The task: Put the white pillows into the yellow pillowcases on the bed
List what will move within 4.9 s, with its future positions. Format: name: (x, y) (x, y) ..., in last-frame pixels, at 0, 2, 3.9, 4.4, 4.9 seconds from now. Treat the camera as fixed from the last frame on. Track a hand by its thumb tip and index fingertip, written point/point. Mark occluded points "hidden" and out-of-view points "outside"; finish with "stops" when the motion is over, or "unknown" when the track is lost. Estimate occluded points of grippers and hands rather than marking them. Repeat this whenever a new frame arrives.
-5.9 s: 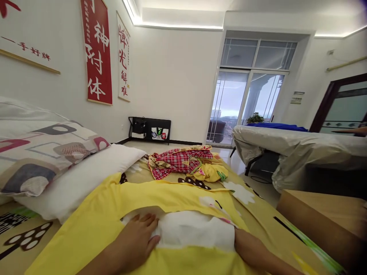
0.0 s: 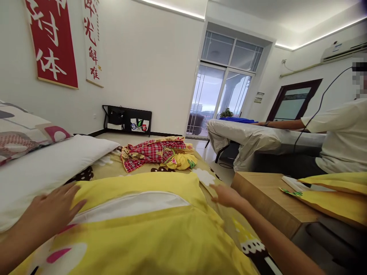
yellow pillowcase: (138, 233) (143, 191) (144, 188) (142, 187) (144, 184)
white pillow: (135, 205) (133, 215) (131, 216) (128, 218) (127, 212)
right hand: (214, 201)/(209, 188) (176, 202)/(170, 189) (208, 181)/(202, 179) stops

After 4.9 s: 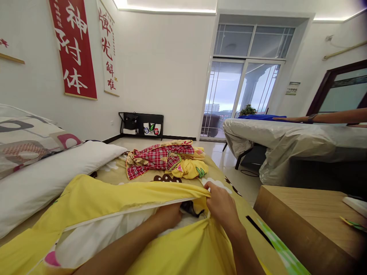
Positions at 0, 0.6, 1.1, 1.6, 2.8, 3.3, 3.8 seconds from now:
yellow pillowcase: (135, 197) (134, 197) (129, 200) (123, 199) (133, 195) (139, 189) (131, 193)
white pillow: (109, 233) (108, 232) (102, 238) (103, 234) (117, 225) (132, 215) (123, 225)
left hand: (182, 211)/(191, 194) (184, 207)/(186, 194) (182, 195)/(186, 189) (177, 189)/(184, 185) unknown
right hand: (213, 198)/(205, 193) (204, 196)/(198, 193) (202, 205)/(191, 202) (183, 205)/(181, 202) (204, 204)/(187, 194) (216, 196)/(197, 183) (213, 197)/(194, 187)

